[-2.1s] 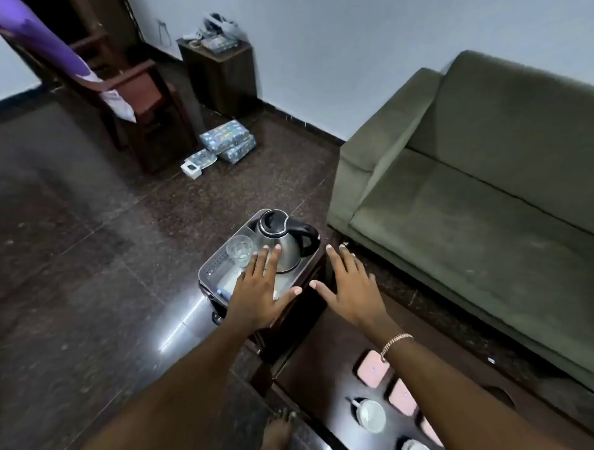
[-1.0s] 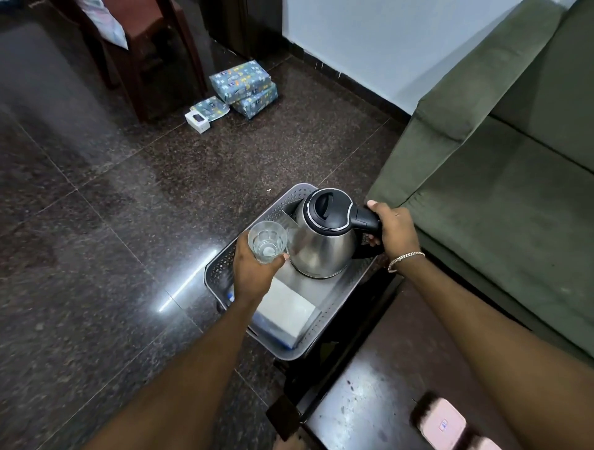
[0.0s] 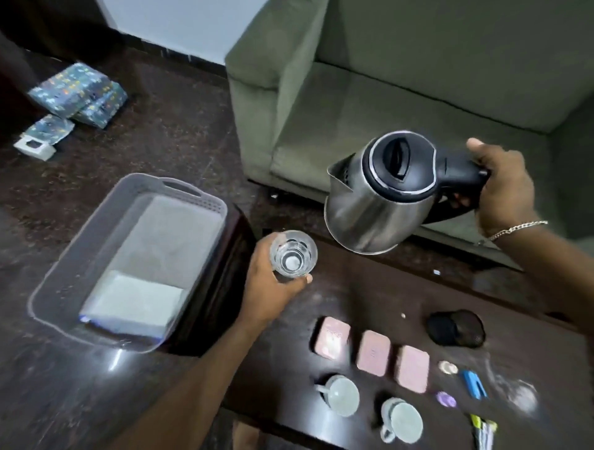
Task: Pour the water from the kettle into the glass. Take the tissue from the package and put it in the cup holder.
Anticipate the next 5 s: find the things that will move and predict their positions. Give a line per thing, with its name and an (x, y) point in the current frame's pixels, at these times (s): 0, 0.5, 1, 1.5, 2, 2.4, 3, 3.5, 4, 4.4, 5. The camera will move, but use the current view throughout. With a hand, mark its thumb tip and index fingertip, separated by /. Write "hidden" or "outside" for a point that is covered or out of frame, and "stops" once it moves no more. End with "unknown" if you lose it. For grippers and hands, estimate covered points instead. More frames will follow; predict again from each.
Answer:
steel electric kettle: (385, 193) (465, 264) (460, 278) (451, 284) (449, 284) (453, 280) (462, 274) (460, 276) (459, 259) (394, 194) (160, 167)
clear drinking glass: (293, 255) (376, 295) stops
left hand: (310, 279)/(284, 239) (376, 319)/(371, 280) (380, 321)/(374, 282) (376, 322)/(369, 283) (372, 325)/(360, 281) (372, 326)/(360, 281) (372, 327)/(360, 281) (371, 324)/(359, 277) (346, 300)/(333, 250) (275, 255)/(257, 200) (126, 265)/(96, 223)
right hand: (472, 138)/(464, 168) (506, 217)/(518, 250) (464, 237)/(486, 259) (450, 244)/(467, 258) (441, 244)/(465, 258) (448, 240)/(474, 255) (456, 236)/(487, 252) (460, 235)/(481, 250) (498, 209)/(507, 237) (459, 142)/(455, 170) (213, 116)/(206, 136)

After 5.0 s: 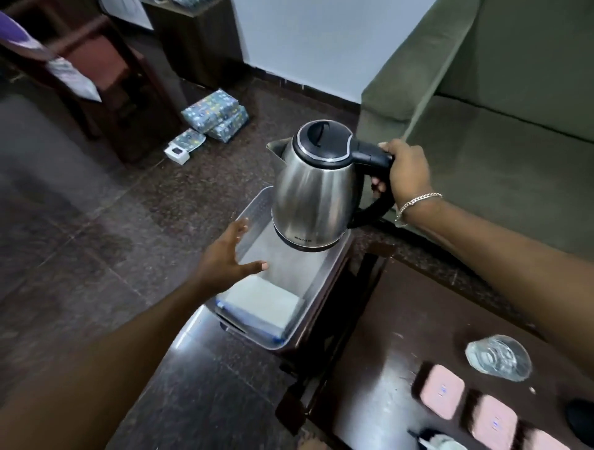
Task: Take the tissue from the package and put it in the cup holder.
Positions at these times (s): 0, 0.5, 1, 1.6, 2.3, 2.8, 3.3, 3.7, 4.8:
steel electric kettle: (320, 186) (289, 217) (284, 228) stops
clear zip bag with blue seal: (261, 306) (261, 306) (261, 306) (245, 296) (439, 285) outside outside outside outside
white folded tissue: (264, 301) (264, 301) (264, 301) (247, 286) (463, 293) outside hidden hidden outside
left hand: (267, 266)/(248, 225) (253, 291)/(244, 254) (250, 294)/(229, 271) (237, 269)/(232, 274) (309, 237)/(288, 246) (568, 318)/(576, 325) outside outside outside
right hand: (382, 146)/(372, 164) (326, 184)/(322, 206) (317, 223)/(319, 232) (271, 304)/(267, 291) (471, 311)/(447, 284) outside outside outside outside

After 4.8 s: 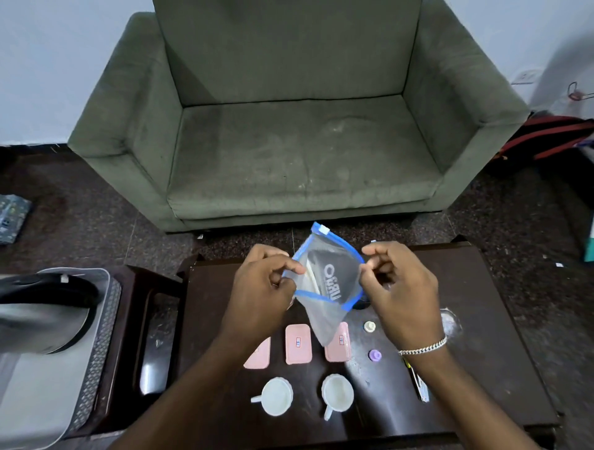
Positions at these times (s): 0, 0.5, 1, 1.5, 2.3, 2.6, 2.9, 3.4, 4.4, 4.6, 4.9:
clear zip bag with blue seal: (327, 278) (339, 252) (356, 272) (320, 276) (279, 300) (276, 296) (278, 295) (277, 298) (257, 287) (254, 267) (295, 270)
white folded tissue: (311, 276) (317, 268) (323, 260) (319, 269) (388, 275) (380, 274) (374, 278) stops
left hand: (280, 284)/(302, 274) (319, 285)/(339, 254) (329, 308)/(346, 270) (290, 287)/(301, 262) (258, 307)/(262, 276) (255, 301)/(260, 272) (256, 300)/(262, 273) (254, 302)/(259, 274) (232, 292)/(227, 264) (203, 249)/(200, 247) (241, 279)/(221, 268)
right hand: (367, 270)/(365, 255) (336, 283)/(325, 277) (338, 270)/(338, 283) (335, 280)/(351, 297) (392, 280)/(396, 281) (387, 282)/(388, 278) (384, 291)/(389, 291) (379, 291)/(384, 290) (261, 352)/(286, 304) (294, 288)/(287, 288) (327, 248)/(319, 246)

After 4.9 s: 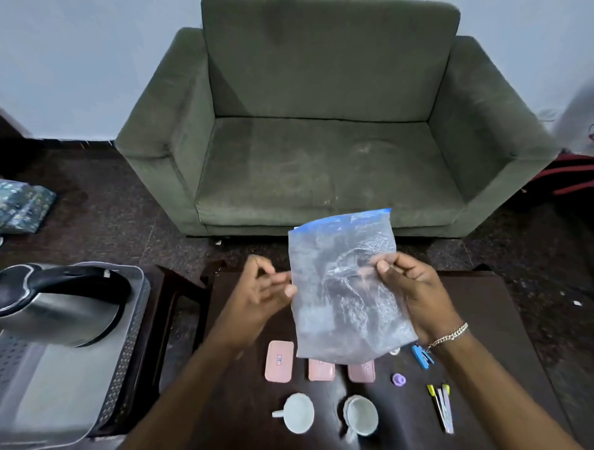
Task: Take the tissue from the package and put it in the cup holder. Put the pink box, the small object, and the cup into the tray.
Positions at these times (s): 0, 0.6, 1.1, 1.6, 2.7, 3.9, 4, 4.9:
clear zip bag with blue seal: (348, 286) (354, 292) (329, 301) (143, 344) (57, 401) (73, 406) stops
pink lidded box: (362, 371) (362, 371) (362, 371) (362, 371) (362, 371) (362, 371) (362, 371) (357, 352)
left hand: (294, 290)/(272, 277) (328, 294)/(326, 264) (291, 286)/(285, 297) (81, 358)/(83, 347) (48, 423)/(43, 407) (285, 343)/(282, 314) (291, 353)/(288, 324) (291, 372)/(286, 338)
right hand: (380, 267)/(371, 264) (388, 289)/(395, 255) (369, 280)/(369, 288) (177, 312)/(164, 309) (84, 394)/(86, 368) (355, 331)/(358, 315) (365, 346)/(366, 328) (344, 375)/(356, 342)

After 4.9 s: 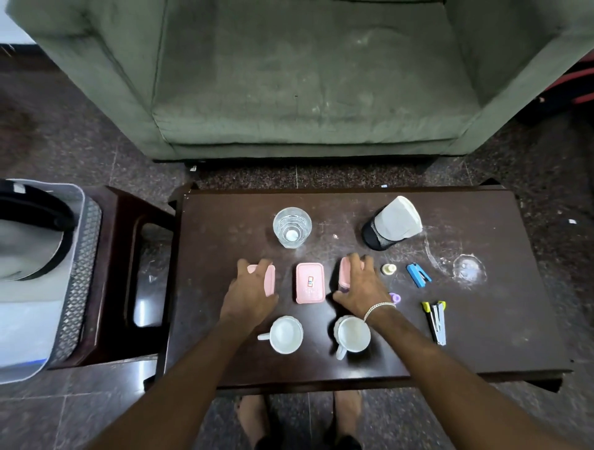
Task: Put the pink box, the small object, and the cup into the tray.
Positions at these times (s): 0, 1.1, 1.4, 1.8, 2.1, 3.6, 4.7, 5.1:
pink lidded box: (264, 279) outside (17, 323) (8, 329) (1, 333) stops
pink lidded box: (310, 282) (310, 282) (310, 282) (310, 282) hidden (312, 284) outside outside
pink lidded box: (349, 274) (0, 326) (27, 331) (40, 321) stops
small cream and purple caps: (391, 284) (391, 284) (391, 284) (391, 284) (391, 284) (387, 275) outside outside
left hand: (276, 296)/(269, 263) outside (8, 353)/(8, 302) (21, 322)/outside (181, 306)/(167, 258) (309, 303)/(317, 253) outside outside
right hand: (335, 297)/(348, 264) (3, 356)/outside (23, 339)/(37, 302) (55, 311)/(56, 267) (238, 280)/(242, 258) (389, 273)/(391, 273) outside outside

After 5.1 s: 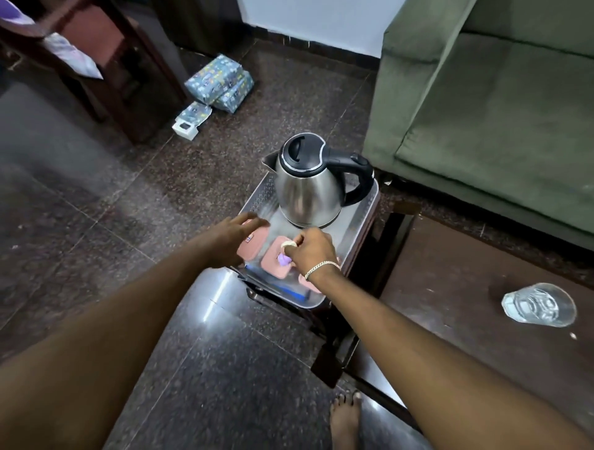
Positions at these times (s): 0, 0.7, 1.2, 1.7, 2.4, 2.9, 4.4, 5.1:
white cup: (492, 402) (492, 402) (492, 402) (492, 402) (494, 407) (487, 401) (267, 212) (268, 217)
white cup: hidden hidden hidden hidden outside outside (327, 234) (325, 237)
left hand: (239, 264)/(266, 224) (247, 268)/(275, 227) (239, 265)/(268, 218) (343, 265)/(350, 196) (493, 438)/(520, 388) (482, 413)/(501, 383) (281, 222)/(259, 208) (278, 245)/(258, 209)
right hand: (287, 250)/(294, 249) (271, 258)/(286, 248) (276, 263)/(278, 239) (443, 312)/(468, 279) outside/(567, 433) outside/(559, 424) (326, 245)/(334, 221) (322, 254)/(332, 225)

